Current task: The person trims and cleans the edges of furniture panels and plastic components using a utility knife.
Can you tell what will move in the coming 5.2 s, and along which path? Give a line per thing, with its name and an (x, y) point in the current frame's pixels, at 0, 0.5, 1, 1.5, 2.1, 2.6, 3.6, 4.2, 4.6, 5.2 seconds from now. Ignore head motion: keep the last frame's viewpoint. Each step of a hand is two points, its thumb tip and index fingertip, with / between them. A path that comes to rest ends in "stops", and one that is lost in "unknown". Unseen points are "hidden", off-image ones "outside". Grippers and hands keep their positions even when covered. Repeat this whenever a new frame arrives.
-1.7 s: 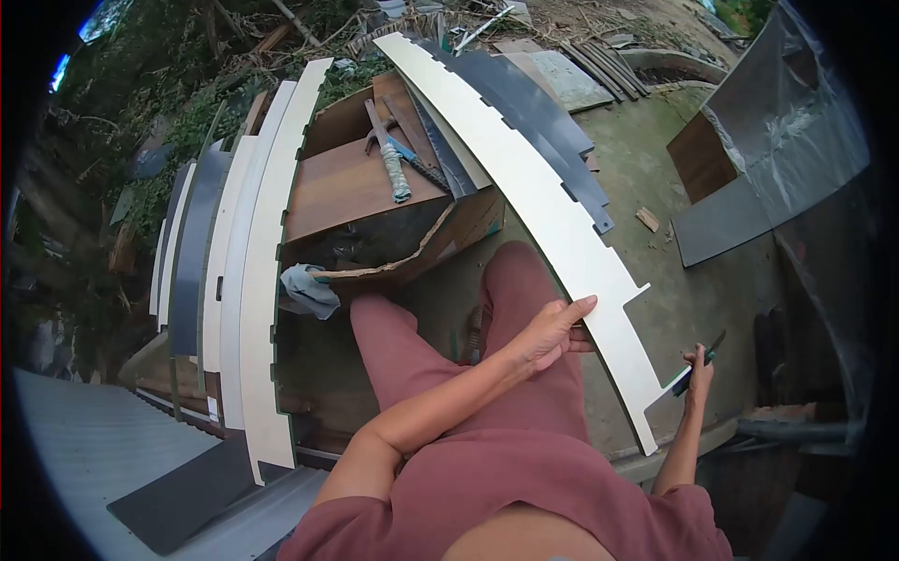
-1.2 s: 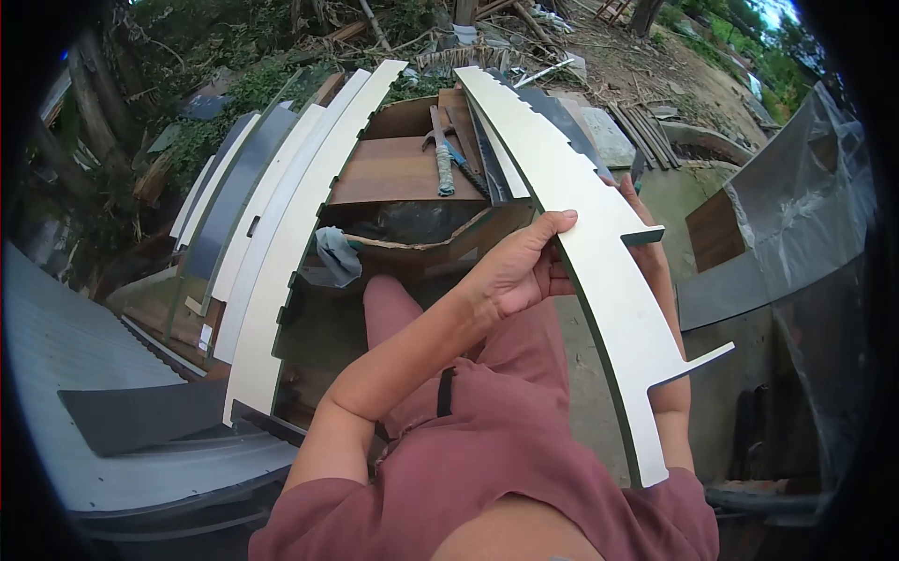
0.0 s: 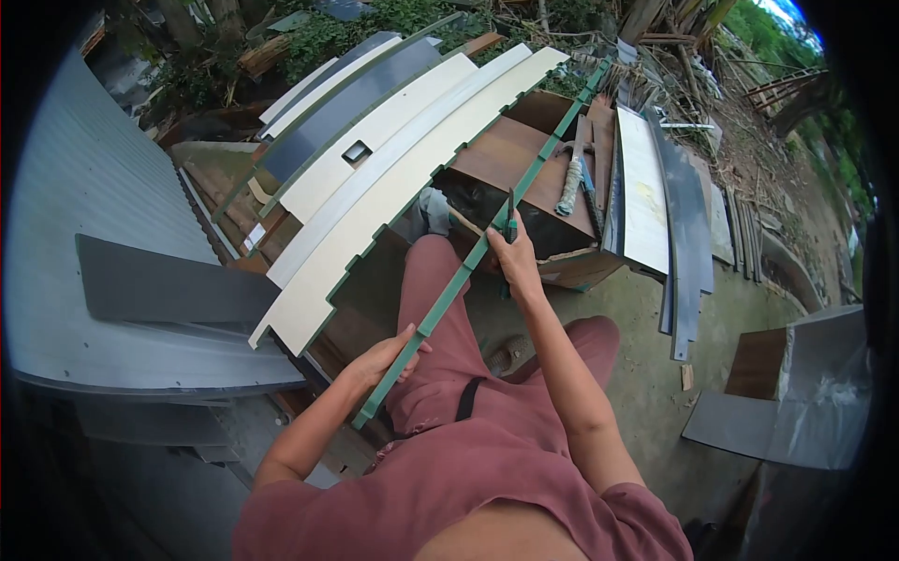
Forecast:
long cream notched panel with green edges: (487, 238) (444, 247) (430, 267) (441, 257) (454, 255) (463, 260) (475, 255) (479, 255) stops
green and black utility knife: (511, 229) (450, 294) (372, 389) (385, 397) (420, 358) (464, 336) (496, 301) (505, 303) (496, 301) (524, 272)
left hand: (412, 324)/(428, 352) (395, 316)/(407, 343) (390, 302)/(400, 338) (392, 308)/(404, 340) (402, 319)/(411, 344) (407, 322)/(419, 351) (420, 337)/(427, 354) (425, 341)/(430, 357) (425, 340)/(430, 357) (427, 348)/(433, 358)
right hand: (490, 228)/(506, 209) (452, 314)/(446, 263) (399, 410)/(365, 378) (407, 412)/(375, 381) (439, 379)/(417, 343) (471, 347)/(454, 308) (502, 315)/(488, 278) (503, 306)/(479, 285) (506, 316)/(491, 281) (527, 289)/(521, 254)

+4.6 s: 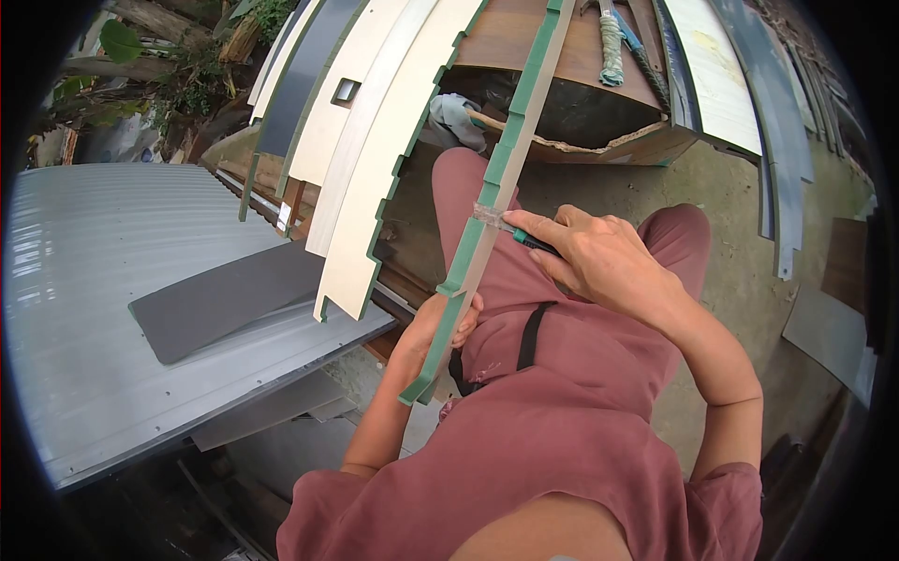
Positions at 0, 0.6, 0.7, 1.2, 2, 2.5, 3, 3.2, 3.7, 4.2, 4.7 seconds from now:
long cream notched panel with green edges: (497, 180) (503, 183) (501, 198) (503, 195) (510, 182) (510, 179) (511, 177) (509, 177) (512, 174) (516, 168) (506, 168)
green and black utility knife: (531, 240) (562, 190) (552, 212) (559, 202) (584, 187) (582, 190) (570, 176) (565, 176) (581, 136) (571, 150) (565, 152)
left hand: (467, 289)/(477, 307) (473, 297)/(482, 307) (472, 296)/(483, 308) (472, 289)/(485, 308) (474, 284)/(487, 304) (474, 281)/(488, 303) (479, 288)/(488, 303) (479, 289)/(488, 303) (475, 284)/(489, 302) (503, 298)/(490, 289) (474, 322)/(470, 317)
right hand: (549, 256)/(517, 213) (573, 212)/(550, 166) (565, 227)/(542, 184) (567, 218)/(544, 179) (573, 164)/(544, 164) (570, 174)/(545, 168) (563, 185)/(543, 152) (566, 189)/(543, 151) (582, 160)/(568, 121) (578, 168)/(562, 126) (573, 168)/(554, 128)

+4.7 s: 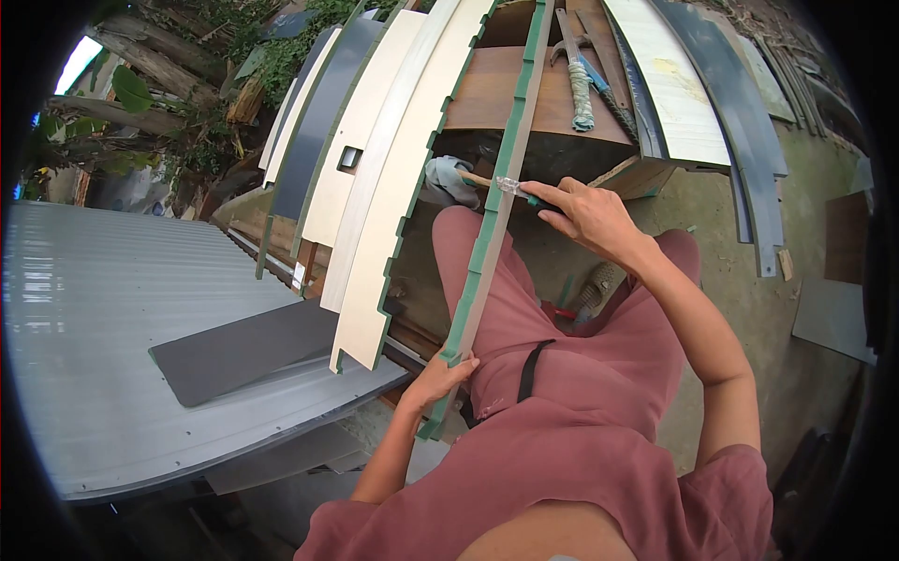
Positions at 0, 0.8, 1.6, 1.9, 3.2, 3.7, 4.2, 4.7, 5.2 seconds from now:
long cream notched panel with green edges: (494, 222) (497, 225) (497, 220) (499, 214) (500, 208) (500, 204) stops
green and black utility knife: (539, 202) (541, 192) (560, 147) (567, 148) (558, 98) (549, 116) (551, 98) stops
left hand: (477, 362)/(473, 358) (478, 373)/(474, 363) (478, 371)/(473, 363) (478, 372)/(474, 362) (479, 373)/(468, 343) (478, 372)/(469, 344) (477, 372)/(468, 342) (478, 370)/(466, 340) (444, 376)/(436, 298)
right hand: (548, 215)/(527, 183) (545, 202)/(528, 172) (554, 148)/(542, 134) (551, 128)/(534, 136) (563, 114)/(555, 81) (553, 125)/(536, 99) (548, 100)/(535, 88) (550, 92)/(539, 78) (548, 99)/(539, 77)

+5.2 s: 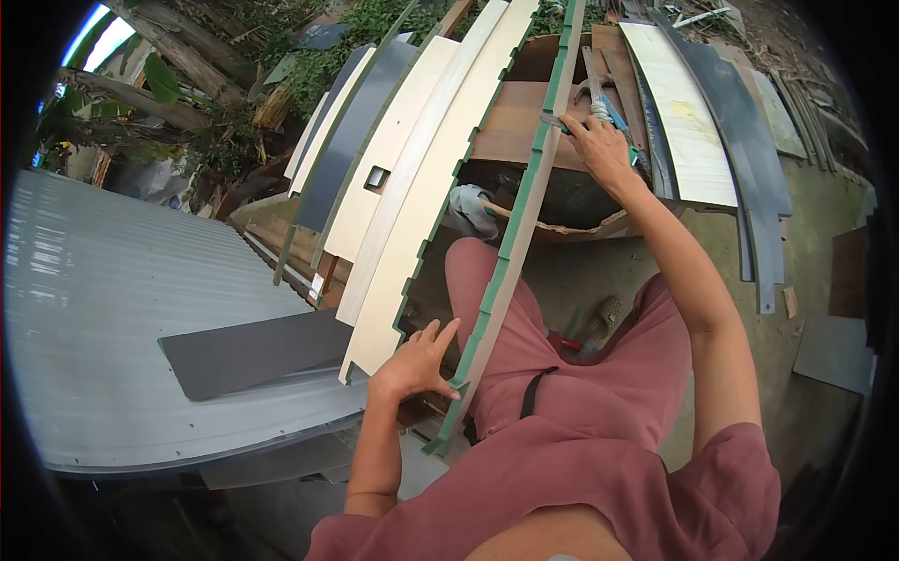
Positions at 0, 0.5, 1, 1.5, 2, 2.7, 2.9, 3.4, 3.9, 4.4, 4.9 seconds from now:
long cream notched panel with green edges: (520, 231) (537, 226) (527, 221) (494, 276) (498, 278) (498, 267) (500, 268) (500, 264) (497, 262) (503, 250) (505, 247)
green and black utility knife: (576, 132) (589, 136) (570, 151) (532, 213) (543, 207) (540, 181) (541, 171) (555, 135) (556, 121) (586, 121) (591, 125)
left hand: (455, 394)/(452, 320) (526, 242)/(485, 196) (524, 232)/(512, 215) (480, 322)/(472, 299) (491, 326)/(473, 296) (489, 323)/(472, 294) (489, 324)/(473, 294) (490, 323)/(473, 294) (488, 323)/(473, 294) (522, 254)/(474, 216) (501, 272)/(489, 251)
right hand: (571, 138)/(563, 117) (583, 145)/(580, 120) (566, 159)/(562, 135) (544, 224)/(519, 203) (549, 216)/(539, 186) (545, 187)/(531, 166) (546, 181)/(534, 160) (552, 140)/(547, 123) (559, 128)/(545, 111) (585, 130)/(580, 104) (594, 136)/(589, 110)

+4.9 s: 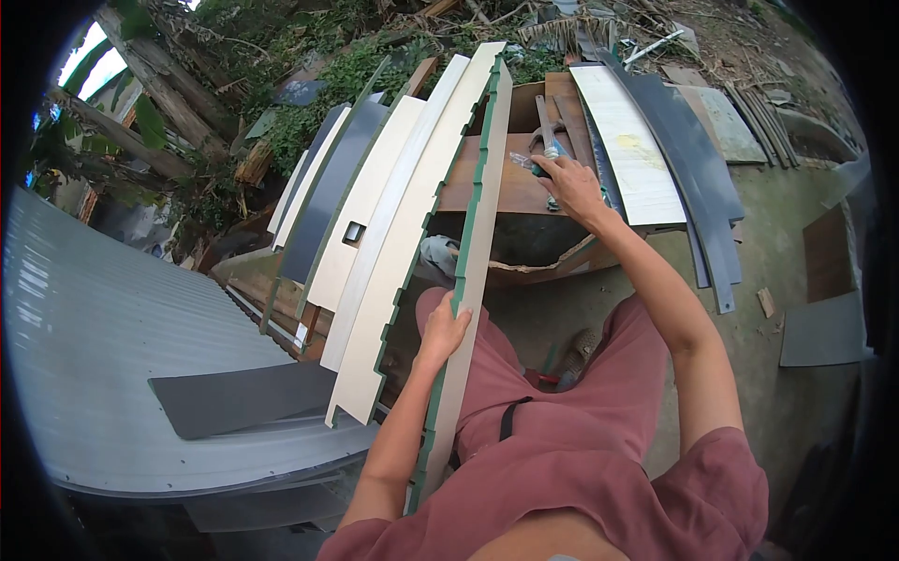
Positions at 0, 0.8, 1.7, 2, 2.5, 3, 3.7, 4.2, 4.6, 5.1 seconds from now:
long cream notched panel with green edges: (471, 288) (464, 301) (467, 300) (466, 302) (463, 304) (464, 300) (465, 295) stops
green and black utility knife: (539, 170) (496, 215) (503, 219) (497, 214) (495, 202) (500, 194) (504, 171) (502, 167) (507, 138) (506, 161)
left hand: (468, 309)/(457, 292) (456, 374)/(443, 350) stops
right hand: (542, 180)/(536, 157) (497, 220)/(490, 206) (495, 211)/(491, 219) (496, 221)/(492, 210) (498, 209)/(485, 196) (502, 198)/(496, 182) (506, 173)/(496, 162) (497, 166)/(490, 160) (503, 142)/(502, 133) (502, 161)/(502, 153)

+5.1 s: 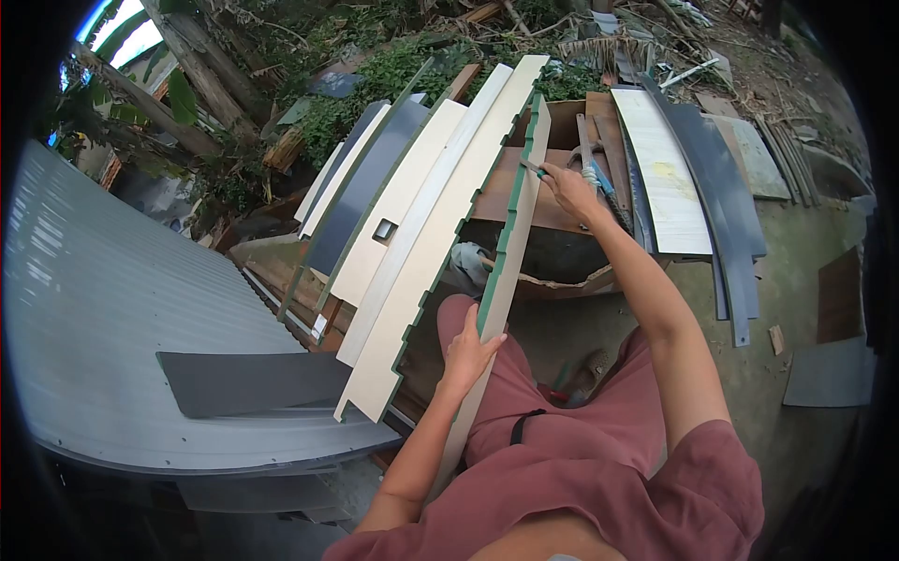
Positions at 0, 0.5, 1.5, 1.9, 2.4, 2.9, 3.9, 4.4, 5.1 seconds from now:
green and black utility knife: (546, 177) (543, 194) (547, 195) (549, 184) (546, 195) (550, 173) (551, 165) (546, 155) (575, 172)
left hand: (503, 335)/(476, 307) (465, 380)/(455, 367) (470, 389)/(460, 376) stops
right hand: (543, 177)/(543, 168) (542, 194)/(540, 187) (549, 202)/(542, 190) (550, 193)/(548, 175) (543, 205)/(541, 186) (549, 176)/(545, 166) (548, 169)/(543, 160) (554, 163)/(545, 153) (564, 170)/(570, 165)

